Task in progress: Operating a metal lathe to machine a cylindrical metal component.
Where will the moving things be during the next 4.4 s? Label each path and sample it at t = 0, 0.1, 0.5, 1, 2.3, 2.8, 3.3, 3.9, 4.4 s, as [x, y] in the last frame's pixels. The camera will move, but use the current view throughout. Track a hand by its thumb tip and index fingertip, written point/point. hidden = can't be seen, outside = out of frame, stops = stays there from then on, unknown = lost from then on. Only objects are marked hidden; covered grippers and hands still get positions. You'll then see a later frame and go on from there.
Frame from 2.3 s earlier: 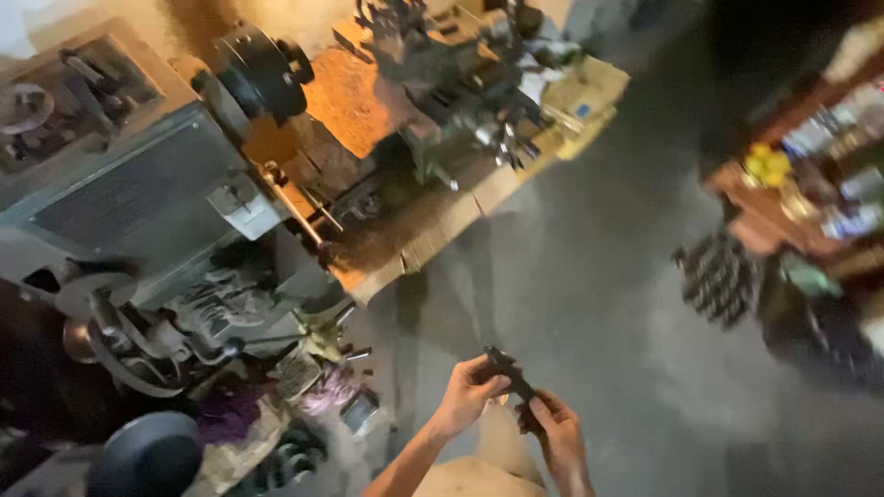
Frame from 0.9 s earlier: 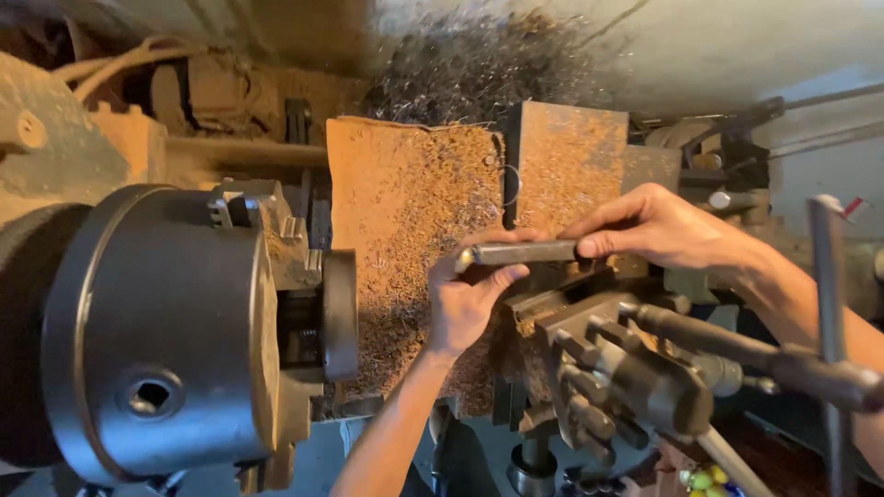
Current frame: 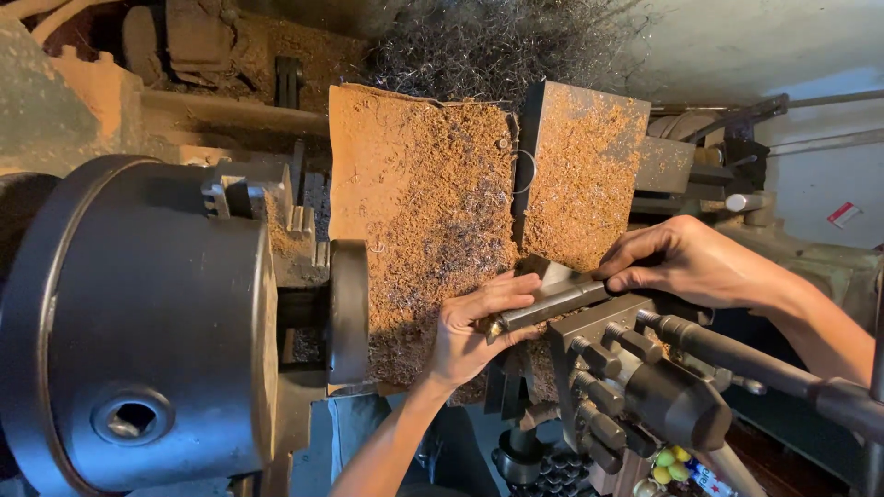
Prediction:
T-handle socket wrench: [822, 396] [822, 396] [822, 396] [822, 396] [753, 318] [828, 378] outside [761, 317] [752, 328]
left hand: [534, 336]/[532, 303] [535, 337]/[533, 304] [540, 339]/[539, 310] [539, 344]/[540, 307] [457, 411]/[460, 393] [604, 392]/[643, 362] [457, 364]/[468, 330] [470, 370]/[477, 334] [503, 383]/[515, 354]
right hand: [613, 285]/[597, 277] [612, 289]/[596, 277] [617, 289]/[602, 273] [617, 280]/[604, 267] [780, 305]/[719, 304] outside outside/[812, 488] [716, 338]/[755, 255] [749, 337]/[729, 326]

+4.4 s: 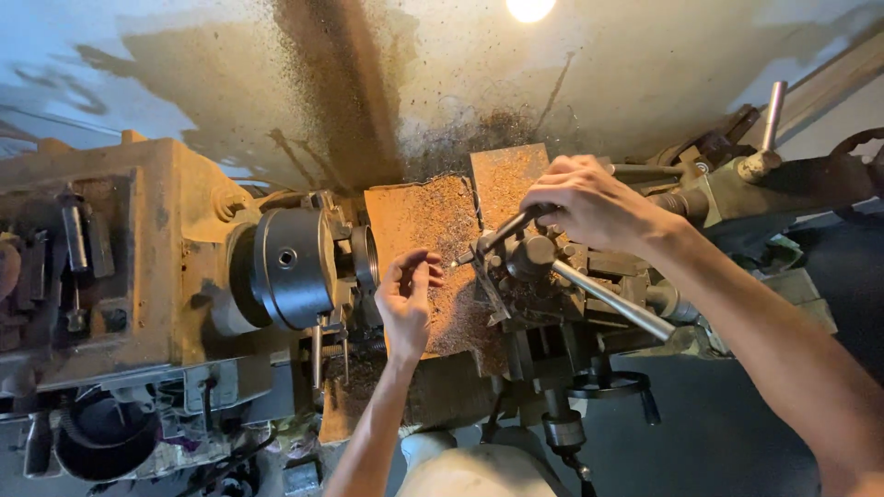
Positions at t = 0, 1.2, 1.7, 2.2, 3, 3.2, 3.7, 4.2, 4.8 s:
T-handle socket wrench: [536, 210] [532, 229] [632, 297] [647, 295] [543, 220] [537, 229] [525, 243] [520, 236] [514, 250]
left hand: [422, 267]/[427, 254] [434, 229]/[425, 202] unknown
right hand: [537, 215]/[524, 212] [513, 240]/[534, 211] [557, 290]/[587, 237] [559, 292]/[581, 239] [537, 236]/[546, 220] [536, 241]/[536, 213] [507, 250]/[535, 223] [518, 249]/[531, 237] [523, 242]/[509, 248]

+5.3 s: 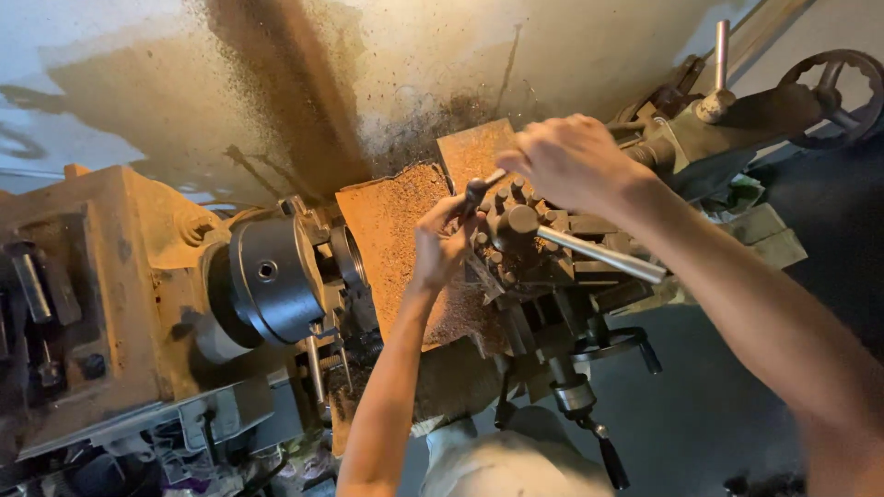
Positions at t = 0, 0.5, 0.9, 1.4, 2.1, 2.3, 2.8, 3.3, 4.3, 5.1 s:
T-handle socket wrench: [475, 191] [486, 186] [489, 193] [479, 183] [501, 153] [512, 161] [518, 165] [516, 166] [523, 164] [510, 152]
left hand: [483, 217]/[479, 202] [490, 215]/[477, 203] [500, 223]/[496, 203] [474, 211]/[480, 188] [503, 183]/[498, 163] [509, 193]/[513, 179] [514, 205]/[522, 165] [520, 192]/[520, 184] [520, 190]/[524, 165] [490, 189]/[499, 168]
right hand: [507, 162]/[527, 167] [479, 148]/[489, 138] [510, 186]/[489, 138] [500, 183]/[512, 152] [499, 165]/[506, 123] [524, 166]/[540, 159] [492, 223]/[504, 220] [587, 179]/[640, 194] [527, 150]/[527, 115] [530, 154]/[555, 134]

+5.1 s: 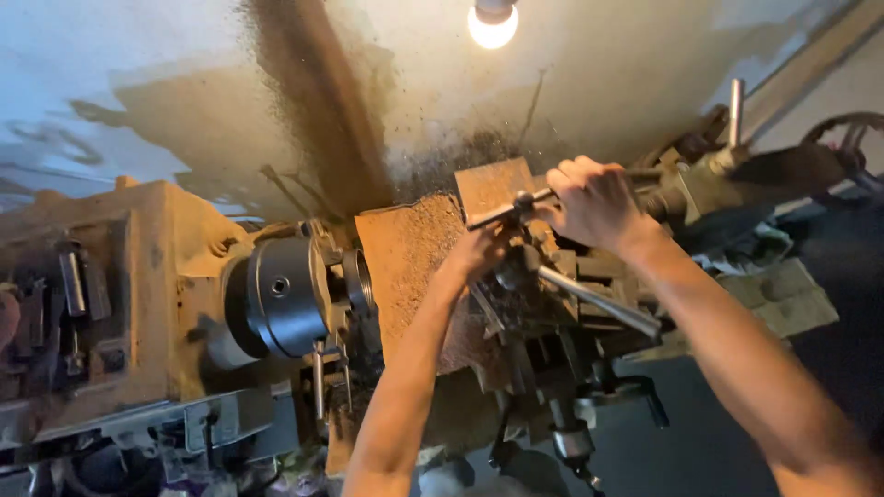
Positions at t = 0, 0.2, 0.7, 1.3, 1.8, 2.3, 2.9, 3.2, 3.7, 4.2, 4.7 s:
T-handle socket wrench: [522, 204] [529, 197] [513, 211] [511, 214] [525, 216] [517, 203] [520, 197] [519, 202] [491, 225] [492, 218] [442, 340]
left hand: [501, 236]/[511, 217] [524, 235]/[531, 219] [503, 248]/[511, 232] [503, 238]/[505, 227] [510, 233]/[514, 214] [513, 232]/[515, 209] [518, 227]/[518, 212] [512, 235]/[516, 213] [490, 256]/[494, 232] [486, 249]/[493, 220] [402, 349]/[407, 310]
right hand: [539, 210]/[564, 194] [530, 213]/[537, 183] [552, 195]/[560, 194] [542, 208]/[586, 201] [555, 214]/[573, 196] [563, 183]/[571, 168] [557, 195]/[596, 192] [552, 198]/[577, 176] [524, 215]/[553, 187] [530, 209]/[569, 190] [440, 353]/[437, 332]

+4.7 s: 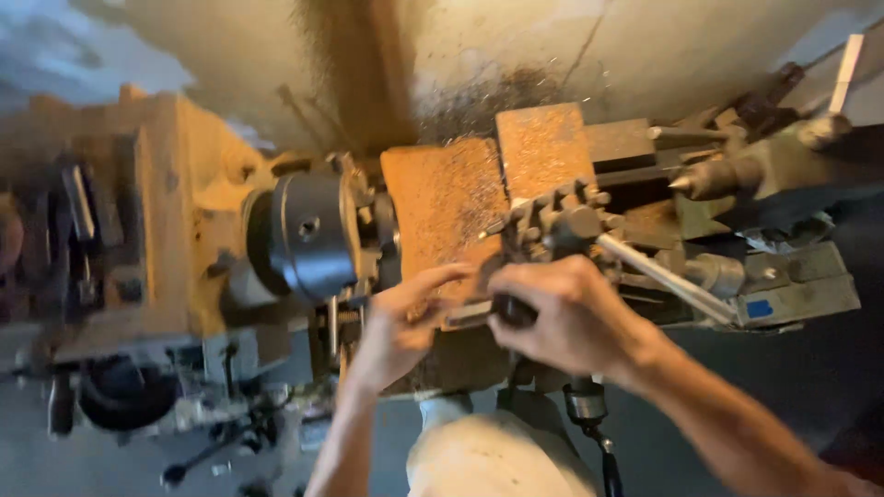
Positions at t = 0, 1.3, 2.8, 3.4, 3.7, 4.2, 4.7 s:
T-handle socket wrench: [497, 306] [419, 378] hidden hidden hidden hidden hidden
chrome cross-slide crank handle: [599, 438] [599, 438] [604, 440] [582, 457] [574, 449] [571, 462] [558, 459]
black carriage handwheel: [635, 355] [635, 355] [612, 362] [595, 378] [593, 363] [588, 369] [583, 367]
left hand: [448, 310]/[459, 268] [382, 344]/[382, 341] [609, 432]/[563, 409] [595, 470]/[556, 445] [586, 466]/[551, 441] [574, 475]/[542, 448] [564, 470]/[543, 460]
right hand: [494, 320]/[493, 297] [410, 383]/[405, 373] [610, 389]/[602, 402] [570, 392]/[577, 390] [577, 391]/[567, 403] [569, 398]/[563, 410] [566, 394]/[556, 409]

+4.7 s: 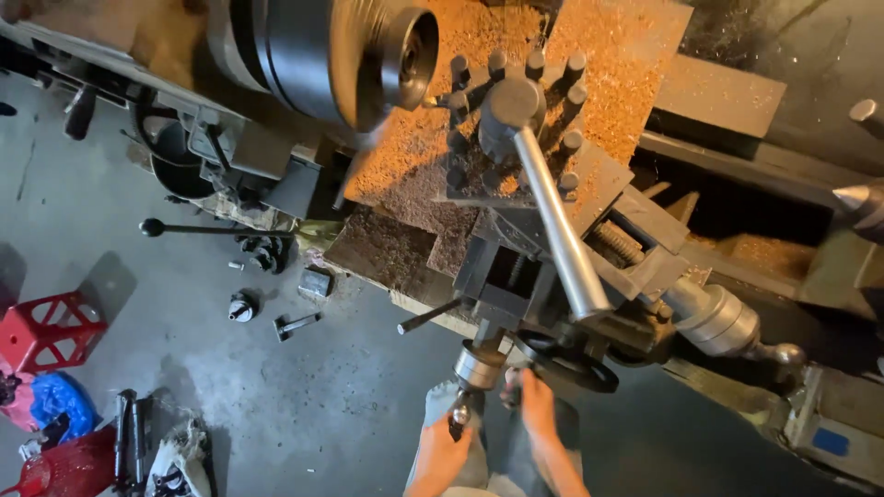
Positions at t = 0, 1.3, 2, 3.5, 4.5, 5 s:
left hand: [467, 425]/[455, 405] [459, 402]/[472, 375] [456, 397]/[443, 369] [454, 395]/[435, 355] [461, 401]/[460, 360] [459, 397]/[458, 358]
right hand: [528, 372]/[511, 380] [592, 384]/[601, 384] [587, 370]/[588, 373] [592, 360]/[587, 359] [556, 377]/[572, 365] [531, 364]/[565, 377]

